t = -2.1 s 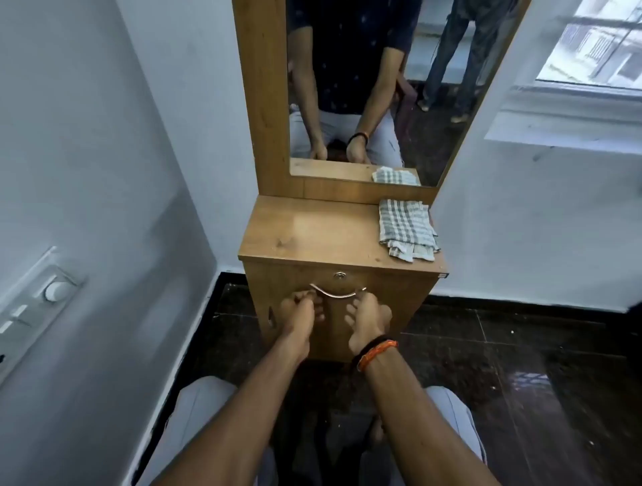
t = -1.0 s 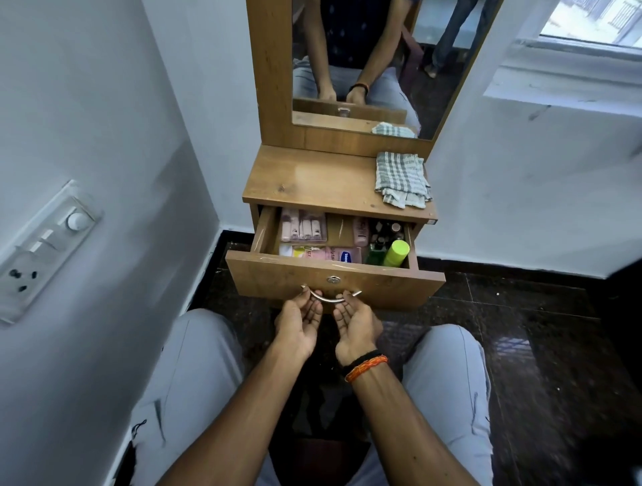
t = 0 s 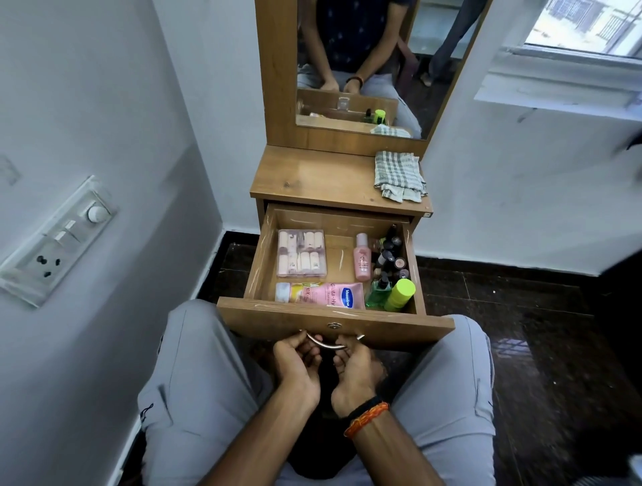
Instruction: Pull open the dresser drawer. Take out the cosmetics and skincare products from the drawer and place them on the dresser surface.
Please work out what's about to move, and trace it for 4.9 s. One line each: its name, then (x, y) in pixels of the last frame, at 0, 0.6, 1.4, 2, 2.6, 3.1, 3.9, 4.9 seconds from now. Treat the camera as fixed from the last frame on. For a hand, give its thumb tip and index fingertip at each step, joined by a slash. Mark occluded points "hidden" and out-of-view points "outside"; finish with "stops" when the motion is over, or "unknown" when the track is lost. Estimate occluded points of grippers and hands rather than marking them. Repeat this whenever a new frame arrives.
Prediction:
clear box of pink cosmetics: (301, 253) (301, 253) (301, 238) (308, 235) (297, 181) (285, 151) stops
left hand: (307, 337)/(313, 334) (316, 317)/(317, 318) (305, 243)/(307, 247) (300, 234)/(299, 229) (274, 194)/(278, 184) (268, 153)/(273, 160) (264, 155)/(267, 152) (317, 292)/(319, 274)
right hand: (338, 341)/(341, 337) (355, 307)/(361, 298) (314, 243)/(315, 249) (326, 246)/(324, 243) (325, 192)/(320, 184) (308, 160)/(308, 155) (304, 162)/(308, 151) (338, 239)/(331, 238)

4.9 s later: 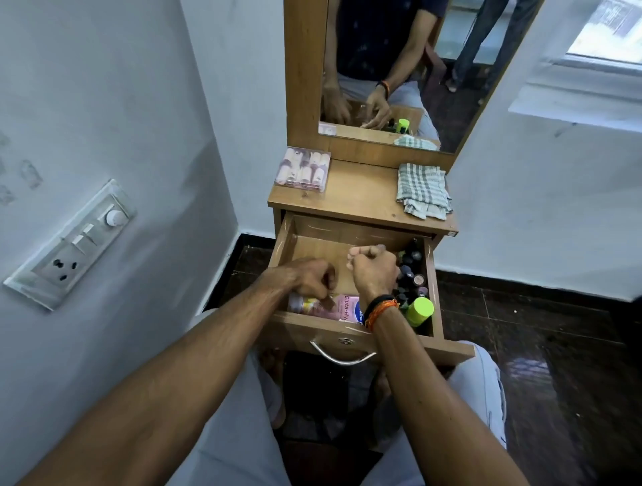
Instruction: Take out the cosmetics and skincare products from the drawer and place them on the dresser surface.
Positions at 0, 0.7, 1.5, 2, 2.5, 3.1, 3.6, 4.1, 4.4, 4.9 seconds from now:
pink Vaseline tube: (330, 307) (340, 270) (297, 152) (285, 146) stops
small pink bottle with white cap: (375, 255) (375, 255) (375, 255) (375, 255) (375, 255) (375, 255) (375, 255) (379, 267) (374, 266) (357, 252)
left hand: (331, 309)/(334, 290) (333, 284)/(336, 267) (298, 167)/(292, 149) (278, 178)/(272, 153) (279, 184)/(271, 160) (269, 207)/(266, 204) (358, 271)/(362, 267) (370, 271)/(371, 268) (376, 266)/(368, 266) (353, 257)/(353, 250)
right hand: (356, 255)/(348, 254) (390, 234)/(391, 228) (304, 184)/(310, 171) (294, 177)/(299, 163) (293, 184)/(300, 168) (341, 206)/(339, 199) (385, 249)/(387, 254) (380, 248)/(387, 251) (376, 254)/(381, 258) (368, 251)/(366, 253)

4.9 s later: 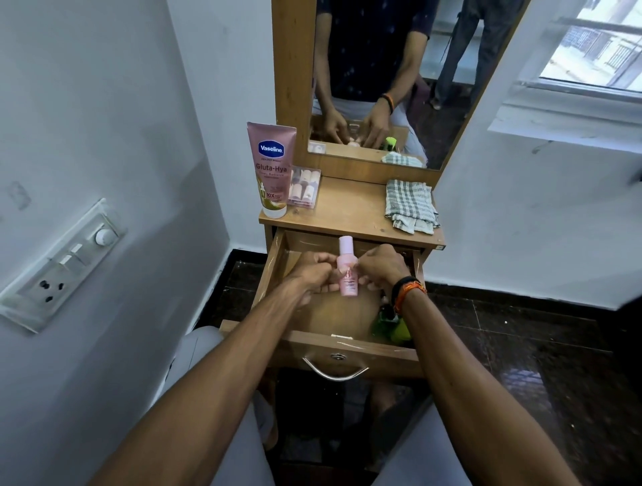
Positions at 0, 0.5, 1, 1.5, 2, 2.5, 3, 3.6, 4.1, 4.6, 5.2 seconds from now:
small pink bottle with white cap: (347, 268) (317, 220) (308, 191) stops
green glass bottle with black cap: (384, 322) (384, 322) (384, 322) (384, 322) (384, 322) (384, 322) (386, 323) (387, 325) (375, 318) (362, 278) (354, 204)
neon yellow-green bottle: (401, 331) (401, 331) (401, 331) (401, 331) (401, 331) (401, 331) (410, 332) (413, 329) (403, 327) (400, 287) (378, 195)
left hand: (344, 272)/(343, 265) (317, 230)/(311, 218) (305, 215)/(300, 192) (307, 226)/(298, 196) (306, 229)/(298, 203) (361, 287)/(367, 279) (387, 330)/(385, 301) (389, 324)/(387, 298) (377, 314)/(375, 302) (365, 277)/(360, 265) (356, 206)/(351, 194)
right hand: (359, 265)/(356, 268) (322, 229)/(328, 220) (309, 203)/(317, 191) (307, 207)/(313, 192) (313, 208)/(321, 189) (374, 245)/(376, 238) (405, 302)/(413, 301) (399, 326)/(415, 308) (394, 322)/(410, 302) (394, 279)/(412, 258) (373, 192)/(387, 170)

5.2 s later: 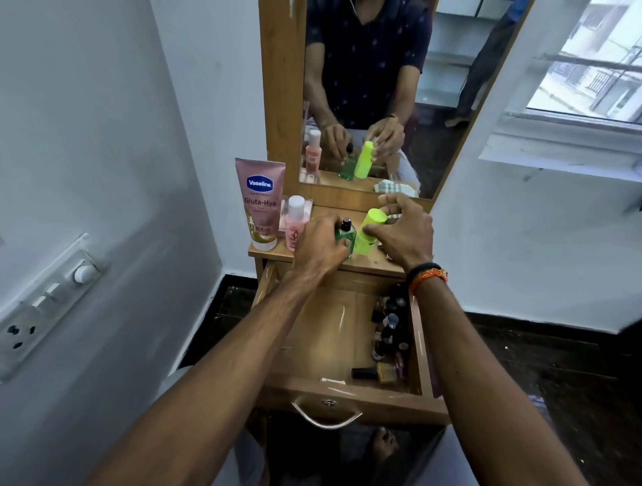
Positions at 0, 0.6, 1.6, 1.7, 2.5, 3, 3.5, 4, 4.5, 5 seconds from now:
green glass bottle with black cap: (345, 238) (347, 220) (339, 203) (338, 203) (339, 198) stops
neon yellow-green bottle: (369, 231) (364, 220) (361, 204) stops
yellow nail polish with black cap: (379, 373) (379, 373) (379, 373) (379, 373) (379, 373) (379, 373) (379, 373) (379, 373) (379, 370) (365, 368)
silver nail polish with black cap: hidden hidden hidden hidden hidden (381, 347) (381, 347) (385, 348) (366, 341) (356, 341)
left hand: (348, 239)/(342, 226) (343, 225)/(342, 205) (336, 210)/(334, 195) (339, 211)/(334, 197) (337, 205)/(331, 197) (347, 218)/(342, 206) (371, 306)/(375, 302) (388, 356)/(386, 339) (371, 342)/(369, 334) (359, 352)/(356, 338)
right hand: (365, 226)/(379, 203) (360, 223)/(372, 199) (353, 211)/(368, 199) (353, 210)/(369, 198) (349, 209)/(367, 198) (364, 210)/(381, 203) (401, 293)/(402, 287) (399, 349)/(396, 346) (392, 356)/(387, 354) (374, 363)/(370, 357)

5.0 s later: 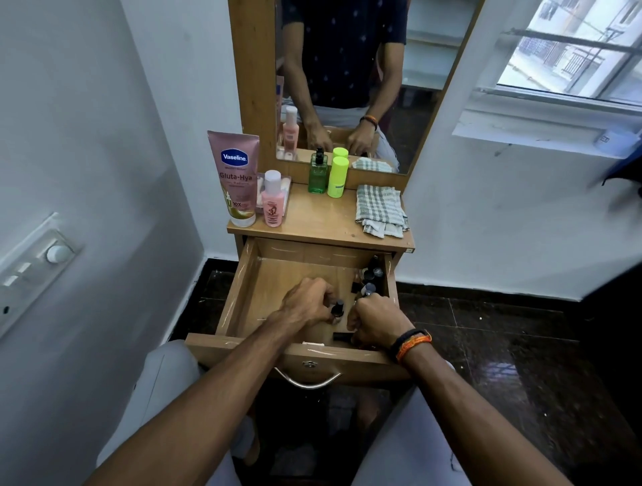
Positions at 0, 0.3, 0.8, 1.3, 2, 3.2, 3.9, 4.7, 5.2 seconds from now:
yellow nail polish with black cap: (345, 337) (346, 337) (359, 300) (357, 285) (351, 199) (336, 189) stops
silver nail polish with black cap: (336, 312) (336, 313) (337, 311) (335, 305) (323, 201) (318, 188) stops
left hand: (338, 321)/(335, 308) (333, 318)/(335, 304) (341, 315)/(343, 298) (340, 317)/(341, 306) (332, 207)/(321, 188) (324, 196)/(315, 187) (323, 195)/(310, 185) (361, 300)/(364, 286) (369, 300)/(367, 285)
right hand: (352, 330)/(348, 325) (349, 328)/(348, 325) (359, 296)/(367, 286) (359, 283)/(368, 277) (350, 190)/(359, 192) (336, 199)/(342, 189) (341, 196)/(348, 186) (377, 300)/(385, 291) (376, 314)/(384, 294)

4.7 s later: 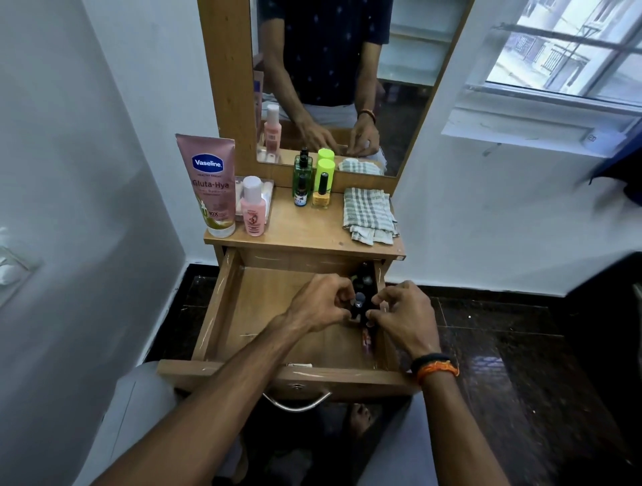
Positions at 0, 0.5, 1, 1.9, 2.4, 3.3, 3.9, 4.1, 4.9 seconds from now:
pale nail polish with black cap: (352, 312) (351, 309) (347, 305) (327, 244) (307, 207) (304, 199) stops
black lipstick with pink top: (373, 316) (372, 317) (373, 311) (360, 234) (334, 200) (325, 198) stops
left hand: (351, 313)/(354, 298) (359, 312)/(357, 296) (357, 308)/(351, 298) (338, 248)/(324, 245) (312, 208)/(303, 201) (304, 212)/(296, 197) (294, 212)/(289, 194) (295, 214)/(290, 194) (355, 304)/(363, 287)
right hand: (368, 312)/(376, 302) (366, 327)/(375, 305) (371, 313)/(380, 305) (361, 225)/(372, 221) (334, 191)/(342, 188) (322, 212)/(333, 195) (319, 213)/(332, 194) (320, 213)/(334, 194) (378, 273)/(382, 269)

